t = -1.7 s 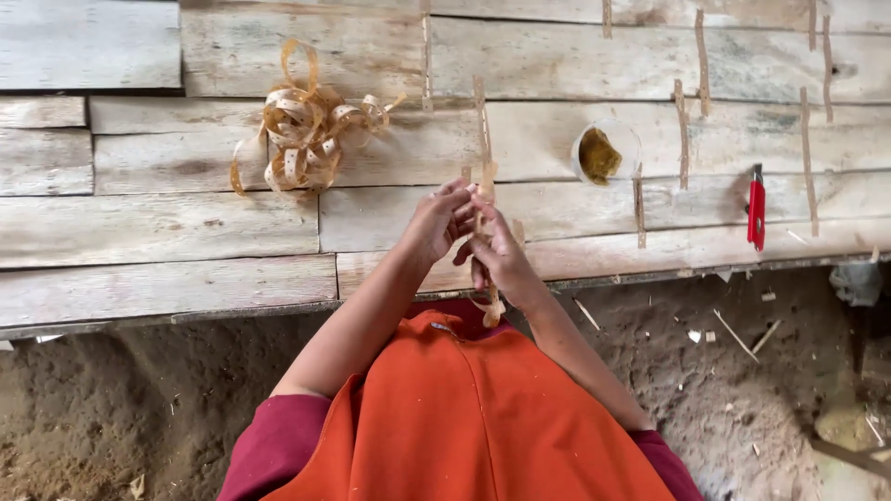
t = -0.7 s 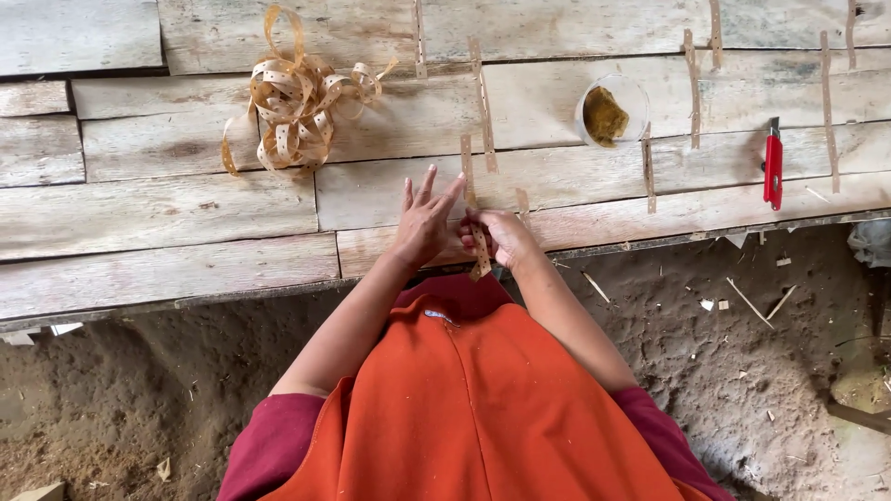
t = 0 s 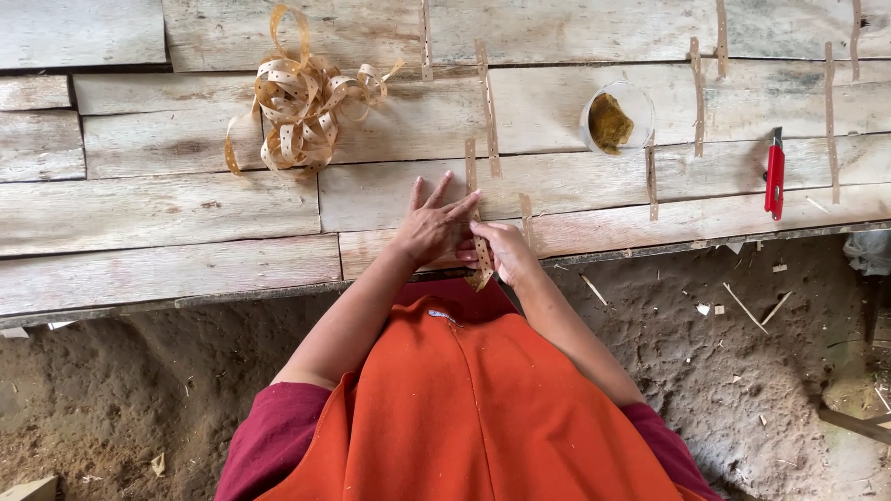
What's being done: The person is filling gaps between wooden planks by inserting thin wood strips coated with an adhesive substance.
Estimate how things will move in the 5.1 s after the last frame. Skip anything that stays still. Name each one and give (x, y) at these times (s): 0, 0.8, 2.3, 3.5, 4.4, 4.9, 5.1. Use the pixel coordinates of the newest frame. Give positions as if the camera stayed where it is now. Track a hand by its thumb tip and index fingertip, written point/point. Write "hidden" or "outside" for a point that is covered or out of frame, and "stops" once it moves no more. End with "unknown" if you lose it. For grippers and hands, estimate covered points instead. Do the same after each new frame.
strip of perforated brown paper tape: (482, 255) (484, 267) (497, 257) (494, 252) (476, 235) (545, 223) (594, 216)
left hand: (444, 232)/(480, 192) (466, 230)/(481, 207) (475, 246)/(478, 193) (476, 243)/(473, 182) (492, 200)/(479, 154) (570, 171)/(567, 146) (629, 174)/(629, 170)
right hand: (465, 221)/(464, 228) (471, 236)/(471, 246) (484, 207)/(511, 188) (474, 205)/(508, 178) (486, 180)/(478, 176) (595, 144)/(575, 143) (643, 140)/(673, 124)

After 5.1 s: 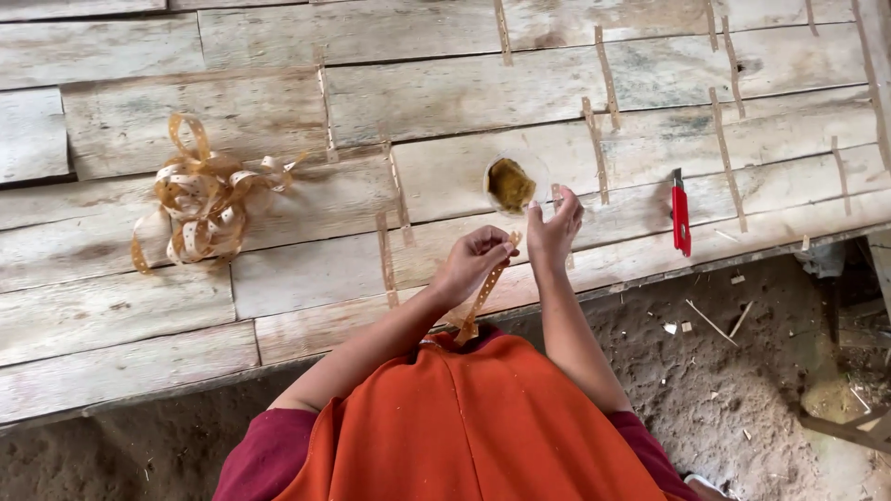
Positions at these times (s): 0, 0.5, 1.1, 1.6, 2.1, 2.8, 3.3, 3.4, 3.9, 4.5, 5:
strip of perforated brown paper tape: (487, 288) (455, 249) (429, 277) (415, 283) (369, 264) (301, 338) (277, 352) (275, 355) (361, 307) (332, 319) (356, 308)
clear plastic cup with yellow sponge: (518, 184) (389, 249) (389, 249) (390, 247) (398, 252) stops
left hand: (513, 247)/(514, 242) (438, 217)/(433, 208) (376, 244)/(376, 243) (377, 245)/(373, 244) (314, 239)/(316, 242) (239, 351)/(242, 337) (257, 371)/(253, 360) (255, 372)/(246, 359) (269, 368)/(254, 347) (271, 368)/(257, 349) (264, 365)/(253, 347)
right hand: (534, 207)/(559, 190) (433, 214)/(424, 200) (436, 239)/(441, 218) (385, 254)/(366, 197) (336, 258)/(322, 217) (275, 342)/(282, 342) (266, 355)/(279, 353) (264, 357)/(279, 354) (271, 339)/(286, 333) (239, 364)/(255, 358) (264, 323)/(255, 320)

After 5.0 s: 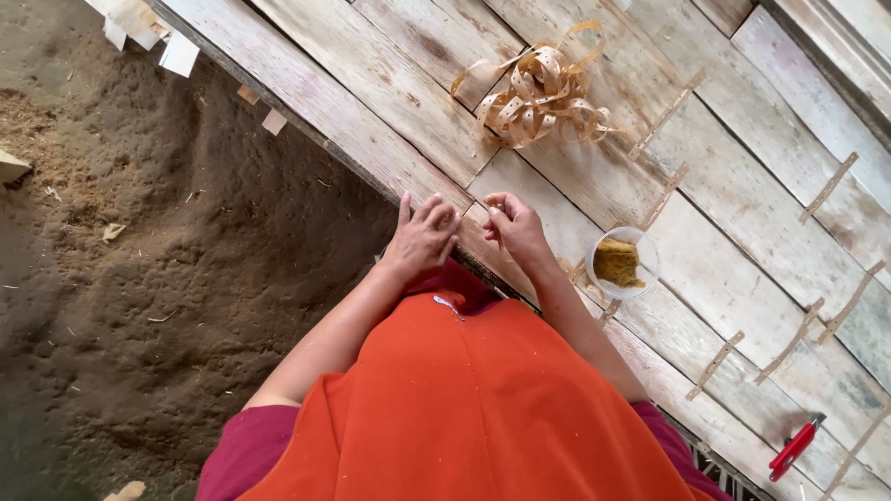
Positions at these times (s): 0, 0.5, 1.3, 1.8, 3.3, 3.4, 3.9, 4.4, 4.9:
strip of perforated brown paper tape: (568, 270) (547, 263) (546, 269) (555, 266) (540, 250) (536, 252) (545, 263) (644, 239) (653, 262)
left hand: (459, 238)/(460, 217) (467, 198)/(463, 198) (455, 242)/(464, 219) (454, 246)/(462, 220) (508, 207)/(545, 188) (507, 212)/(540, 191) (519, 208)/(553, 182) (612, 264)/(624, 256) (603, 259)/(586, 275)
right hand: (493, 212)/(486, 202) (469, 221)/(467, 228) (461, 233)/(461, 244) (470, 251)/(472, 256) (541, 215)/(538, 206) (540, 213)/(538, 203) (564, 226)/(560, 211) (681, 240)/(688, 223) (710, 283)/(752, 285)

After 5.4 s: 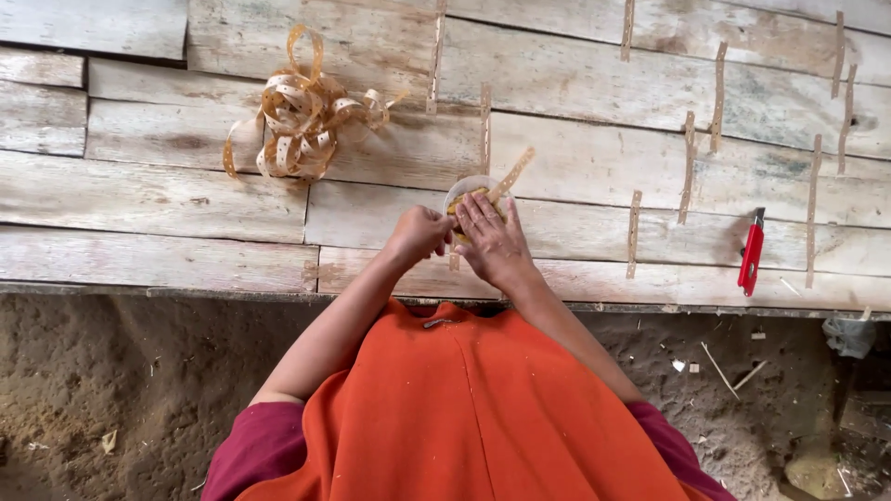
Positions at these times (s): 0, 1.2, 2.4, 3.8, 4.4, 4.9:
strip of perforated brown paper tape: (498, 189) (303, 247) (313, 302) (301, 320) (303, 314) (358, 296)
left hand: (451, 221)/(451, 241) (282, 234)/(315, 226) (322, 238)/(312, 233) (319, 284)/(315, 236) (313, 291)/(313, 236) (312, 283)/(316, 235)
right hand: (457, 251)/(457, 209) (301, 260)/(316, 227) (300, 311)/(301, 314) (277, 310)/(281, 319) (305, 302)/(307, 312) (351, 266)/(354, 272)

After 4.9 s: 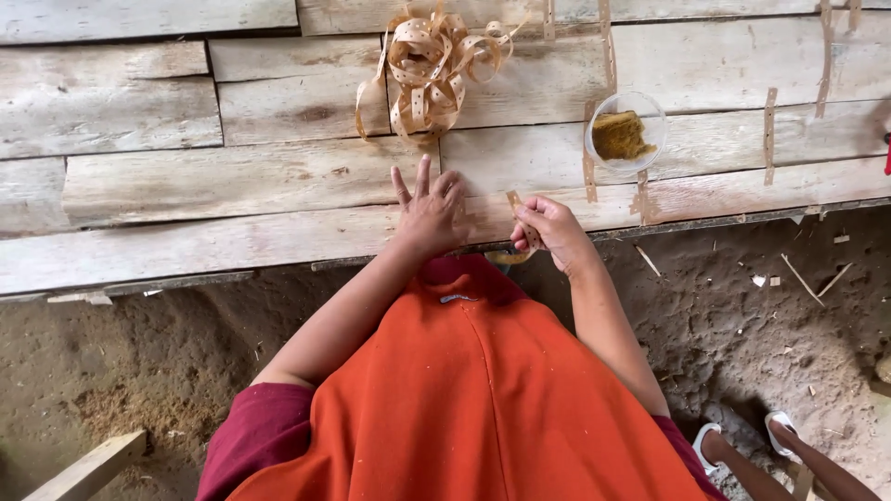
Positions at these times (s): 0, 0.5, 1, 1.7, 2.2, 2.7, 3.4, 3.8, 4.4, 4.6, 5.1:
strip of perforated brown paper tape: (528, 237) (546, 237) (543, 229) (542, 231) (511, 216) (482, 176) (442, 174) (311, 150) (347, 199) (354, 201) (422, 199)
tangled bundle of brown paper tape: (427, 70) (427, 70) (427, 70) (427, 70) (421, 71) (442, 71) (316, 67) (201, 115) (209, 127) stops
left hand: (469, 233)/(463, 186) (522, 193)/(525, 157) (498, 139)/(495, 96) (503, 132)/(515, 99) (454, 125)/(433, 81) (417, 105)/(397, 47) (326, 96)/(301, 79) (230, 174)/(169, 114) (326, 199)/(307, 151) (323, 198)/(304, 151) (350, 211)/(329, 145)
right hand: (518, 208)/(518, 214) (537, 208)/(535, 217) (537, 200)/(536, 208) (536, 202)/(536, 206) (510, 181)/(511, 179) (471, 116)/(482, 112) (409, 139)/(412, 114) (300, 172)/(305, 152) (359, 201)/(349, 174) (364, 197)/(355, 172) (426, 159)/(434, 153)

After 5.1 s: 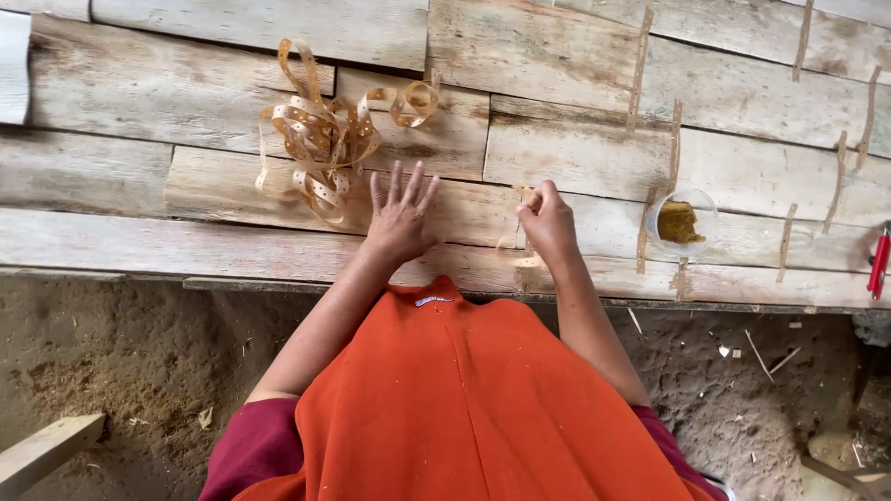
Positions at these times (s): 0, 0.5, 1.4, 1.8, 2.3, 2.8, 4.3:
strip of perforated brown paper tape: (510, 245) (521, 245) (622, 238) (735, 220) (681, 210) (701, 186) (687, 5)
left hand: (440, 244)/(435, 181) (446, 247)/(446, 189) (642, 187)/(637, 185) (715, 189)/(708, 191) (682, 209)/(681, 203) (731, 147)/(734, 150) outside
right hand: (521, 211)/(529, 207) (524, 214)/(530, 210) (636, 214)/(633, 200) (755, 239)/(754, 206) (682, 216)/(688, 178) (671, 216)/(700, 167) outside

